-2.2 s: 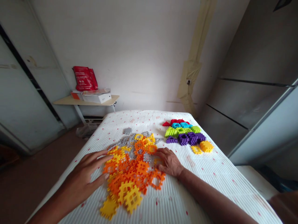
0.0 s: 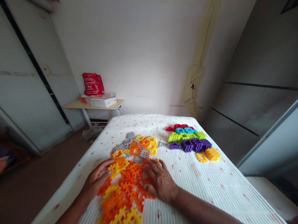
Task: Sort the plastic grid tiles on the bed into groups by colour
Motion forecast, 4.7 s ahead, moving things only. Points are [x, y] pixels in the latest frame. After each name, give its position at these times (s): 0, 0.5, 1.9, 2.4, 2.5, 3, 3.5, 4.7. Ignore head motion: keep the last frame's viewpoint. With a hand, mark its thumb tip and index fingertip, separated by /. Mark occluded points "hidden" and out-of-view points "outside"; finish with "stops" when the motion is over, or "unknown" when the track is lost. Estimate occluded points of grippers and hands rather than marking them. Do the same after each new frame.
pile of orange, yellow and grey tiles: [129, 180] [130, 174] [134, 159] [130, 161] [129, 162] [134, 158] stops
solid grey square tile: [130, 135] [130, 135] [130, 135] [130, 133] [130, 132] [130, 130] [154, 129] [154, 129]
left hand: [111, 169]/[114, 161] [110, 165]/[110, 157] [127, 135]/[126, 132] [126, 136]/[125, 131] [126, 136]/[125, 131] [130, 134]/[131, 127] [155, 131]/[154, 126] [128, 142]/[133, 134]
right hand: [145, 187]/[143, 168] [143, 149]/[148, 141] [145, 140]/[150, 133] [135, 152]/[139, 140] [133, 154]/[138, 141] [149, 162]/[149, 150] [158, 165]/[156, 158] [159, 164]/[156, 160]

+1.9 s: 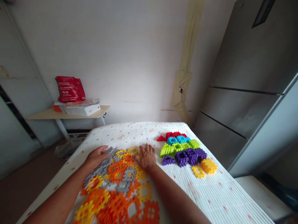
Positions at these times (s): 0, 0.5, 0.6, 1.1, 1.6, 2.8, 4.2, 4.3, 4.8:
pile of orange, yellow and grey tiles: [117, 188] [112, 192] [110, 193] [116, 189] stops
solid grey square tile: [111, 151] [112, 149] [112, 149] [113, 147] [144, 142] [144, 142] [144, 142] hidden hidden
solid grey square tile: hidden hidden hidden hidden [113, 153] [115, 155] [141, 140] [143, 140] [143, 141]
left hand: [110, 153]/[109, 148] [109, 154]/[108, 148] [108, 154]/[107, 147] [113, 152]/[115, 142] [145, 143]/[144, 137] [111, 163]/[118, 150] [137, 145]/[141, 135] [140, 144]/[143, 135] [144, 142]/[144, 136]
right hand: [133, 157]/[140, 147] [119, 177]/[125, 158] [116, 180]/[125, 159] [138, 190]/[137, 172] [150, 194]/[147, 183] [150, 192]/[146, 185] [149, 191]/[145, 188] stops

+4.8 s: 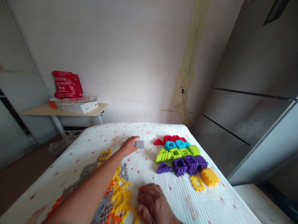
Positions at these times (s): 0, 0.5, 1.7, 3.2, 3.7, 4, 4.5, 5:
solid grey square tile: hidden hidden hidden [132, 154] [134, 157] [133, 151] [139, 143] [140, 143]
left hand: [139, 145]/[140, 138] [134, 148]/[137, 138] [103, 161]/[111, 148] [137, 153]/[137, 149] [131, 161]/[137, 152] [129, 156]/[136, 146] [141, 144]/[141, 138] [141, 143]/[141, 139]

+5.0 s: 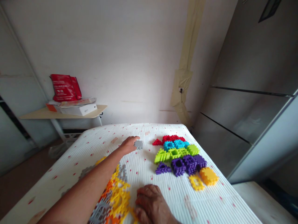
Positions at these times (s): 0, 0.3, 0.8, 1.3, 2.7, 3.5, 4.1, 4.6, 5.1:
grey lattice tile: hidden hidden hidden [114, 166] [115, 169] [137, 156] [137, 154] stops
left hand: [139, 144]/[139, 140] [139, 145]/[140, 140] [140, 145]/[141, 140] [103, 160]/[110, 153] [74, 193]/[85, 180] [74, 192]/[84, 182] stops
right hand: [136, 213]/[136, 209] [135, 212]/[136, 209] [135, 212]/[136, 209] [137, 211]/[134, 210] [118, 174]/[112, 166] [139, 159]/[139, 155] [139, 158]/[140, 156] [142, 158]/[140, 156] [137, 157]/[136, 154]

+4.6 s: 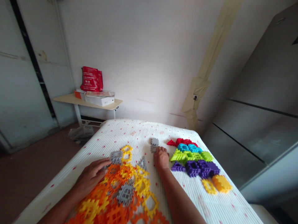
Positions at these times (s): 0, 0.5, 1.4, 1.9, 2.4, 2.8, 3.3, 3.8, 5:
grey lattice tile: [116, 155] [116, 155] [118, 156] [117, 156] [116, 156] [140, 150] [154, 149] stops
right hand: [158, 153]/[157, 151] [155, 152]/[153, 149] [121, 159]/[119, 151] [119, 161]/[118, 151] [116, 163]/[115, 154] [140, 154]/[138, 147] [157, 154]/[155, 149] [151, 152]/[157, 149] [151, 151]/[157, 148]

